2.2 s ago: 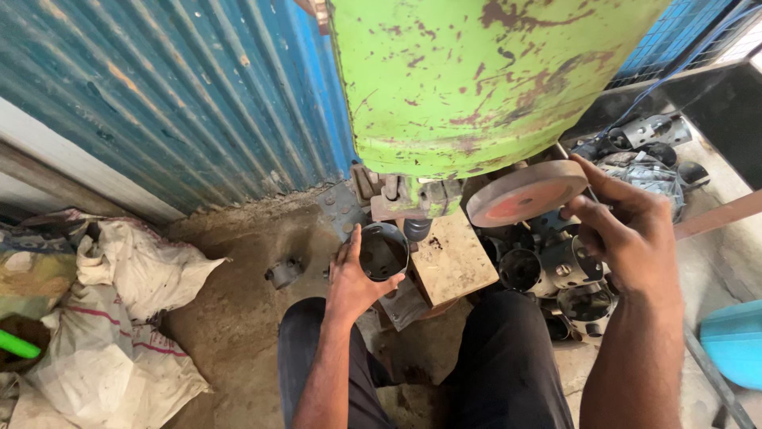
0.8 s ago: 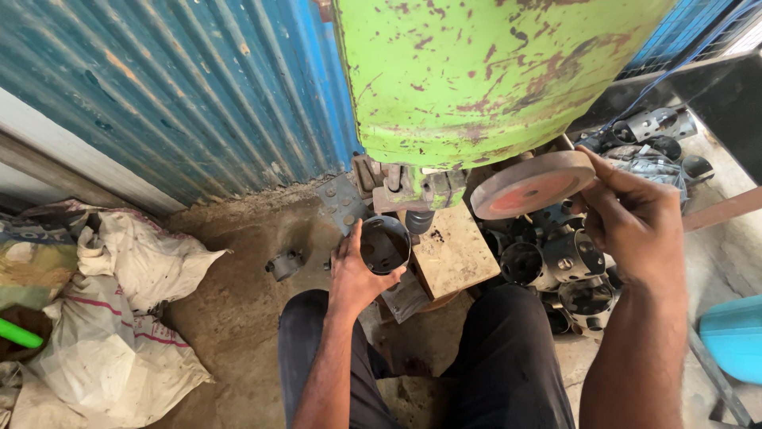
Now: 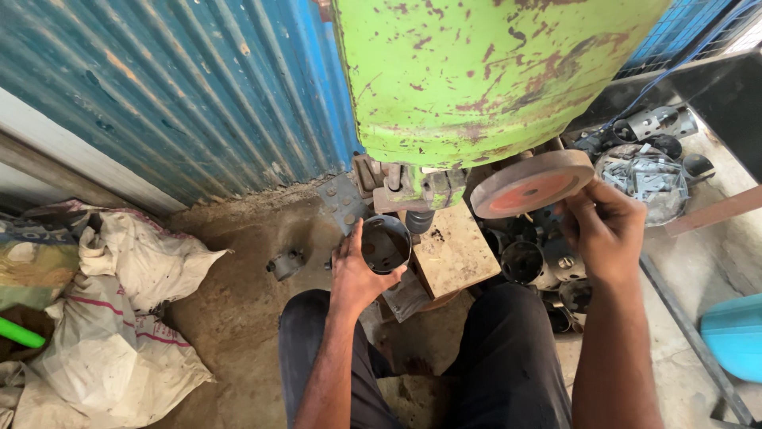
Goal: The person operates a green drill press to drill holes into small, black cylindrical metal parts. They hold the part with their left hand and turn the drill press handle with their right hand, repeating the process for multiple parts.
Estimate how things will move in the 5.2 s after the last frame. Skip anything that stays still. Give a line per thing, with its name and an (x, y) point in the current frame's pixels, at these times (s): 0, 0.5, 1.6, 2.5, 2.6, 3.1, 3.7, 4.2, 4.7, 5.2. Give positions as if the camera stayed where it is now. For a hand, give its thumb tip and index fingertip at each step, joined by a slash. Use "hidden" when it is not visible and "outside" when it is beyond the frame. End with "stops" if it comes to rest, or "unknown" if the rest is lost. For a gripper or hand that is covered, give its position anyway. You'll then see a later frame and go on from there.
right hand: (575, 190)/(560, 186) (567, 187)/(551, 197) (571, 183)/(549, 188) (588, 180)/(565, 134) (588, 179)/(564, 131) (559, 172)/(546, 149) (559, 180)/(548, 154) (559, 175)/(541, 177) (561, 171)/(546, 184) (561, 174)/(548, 186)

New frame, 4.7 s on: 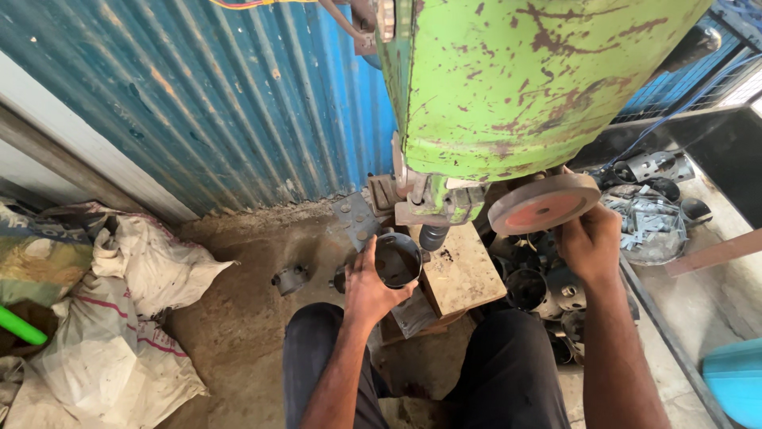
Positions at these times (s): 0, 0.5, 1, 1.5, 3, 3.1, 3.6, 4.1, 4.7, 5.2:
right hand: (567, 198)/(551, 209) (566, 200)/(553, 211) (593, 206)/(572, 198) (568, 203)/(561, 218) (569, 195)/(558, 212) (569, 196)/(557, 212) (568, 196)/(558, 212) (568, 195)/(558, 211) (576, 198)/(562, 214) (569, 196)/(556, 212)

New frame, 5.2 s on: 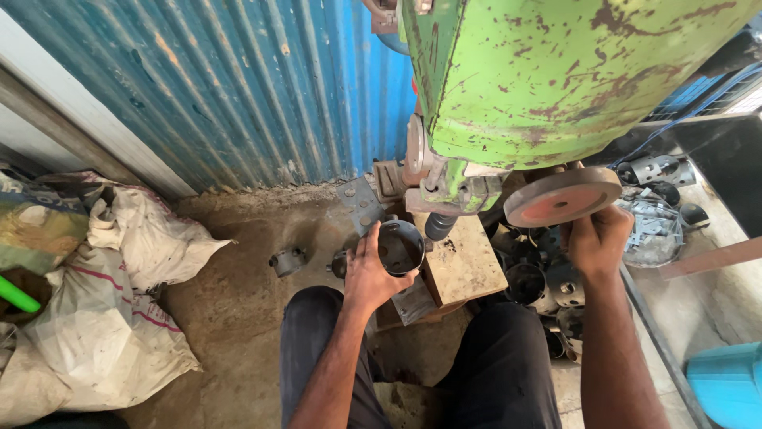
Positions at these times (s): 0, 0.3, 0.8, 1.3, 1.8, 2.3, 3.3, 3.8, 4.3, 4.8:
black cylindrical metal part: (399, 248) (397, 248) (397, 248) (395, 249) (393, 248) (394, 250) (360, 251) (311, 256) (312, 272) (252, 309)
drill press feed handle with black knobs: (576, 164) (575, 162) (573, 162) (579, 159) (578, 152) (578, 152) (634, 171) hidden hidden hidden
left hand: (413, 275)/(374, 221) (413, 275)/(374, 220) (412, 276)/(374, 220) (412, 274)/(373, 221) (410, 275)/(373, 220) (411, 275)/(373, 222) (380, 274)/(337, 223) (325, 284)/(286, 234) (333, 297)/(270, 270) (282, 296)/(235, 293)
right hand: (579, 196)/(564, 211) (577, 193)/(563, 212) (574, 195)/(560, 206) (579, 199)/(563, 209) (571, 197)/(564, 199) (571, 196)/(558, 209) (691, 140)/(682, 152) unknown

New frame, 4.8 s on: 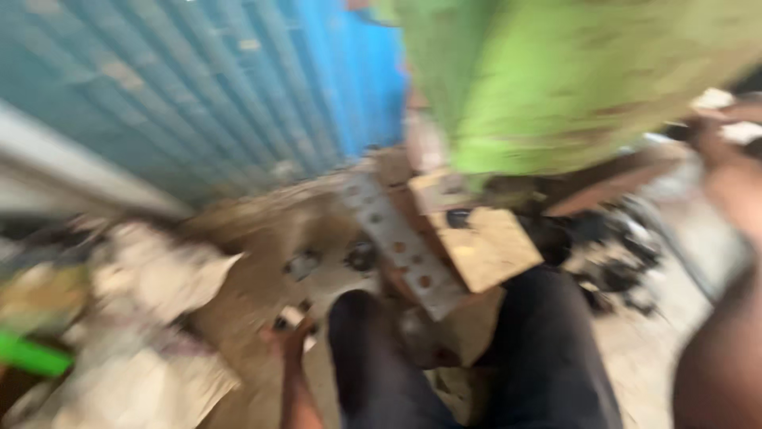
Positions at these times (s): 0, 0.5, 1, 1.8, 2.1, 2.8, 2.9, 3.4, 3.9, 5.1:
black cylindrical metal part: (294, 324) (336, 293) stops
black cylindrical metal part: hidden hidden (660, 261) (560, 351) (460, 333) (440, 260) (441, 261) (439, 253) stops
drill press feed handle with black knobs: hidden (686, 137) (639, 124) (602, 125) (629, 123) (625, 131) (624, 134) (642, 136) (653, 155) (632, 153)
left hand: (321, 310)/(275, 311) (398, 296)/(359, 280) (629, 297)/(661, 277) (548, 395)/(542, 376) (474, 379)/(457, 370) (473, 299)/(451, 274) (475, 298)/(438, 261) (459, 278)/(441, 226) (457, 268)/(450, 228) (458, 266)/(450, 226)

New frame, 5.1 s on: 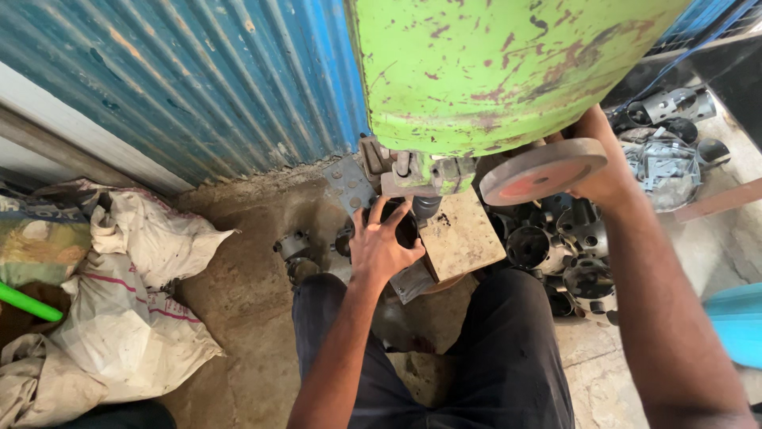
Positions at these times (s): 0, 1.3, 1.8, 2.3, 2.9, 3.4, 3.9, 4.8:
drill press feed handle with black knobs: (571, 131) (572, 127) (583, 133) (559, 83) (569, 92) (579, 95) (574, 102) (567, 103)
left hand: (417, 243)/(409, 203) (418, 244)/(392, 195) (418, 245)/(393, 201) (421, 247)/(389, 198) (413, 263)/(387, 199) stops
right hand: (535, 135)/(541, 92) (536, 128)/(552, 84) (546, 137)/(554, 104) (525, 141)/(552, 71) (531, 141)/(556, 82) (545, 126)/(556, 82) (535, 129)/(558, 76) (550, 154)/(565, 99)

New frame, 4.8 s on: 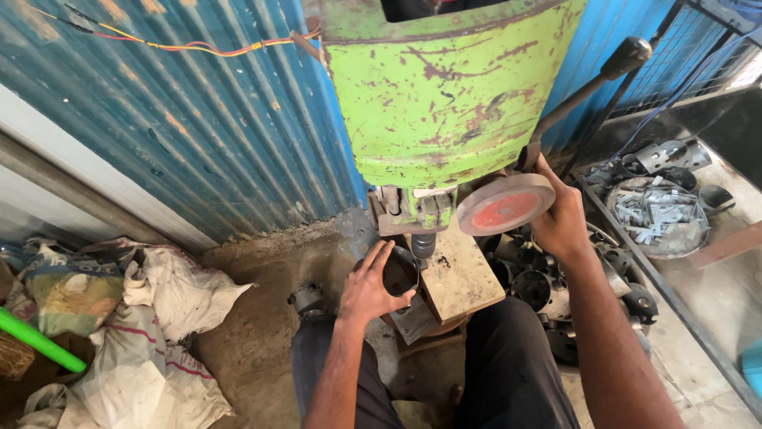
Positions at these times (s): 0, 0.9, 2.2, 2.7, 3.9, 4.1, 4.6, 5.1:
right hand: (524, 191)/(531, 146) (520, 187)/(522, 151) (526, 172)/(522, 159) (528, 180)/(515, 169) (523, 174)/(516, 156) stops

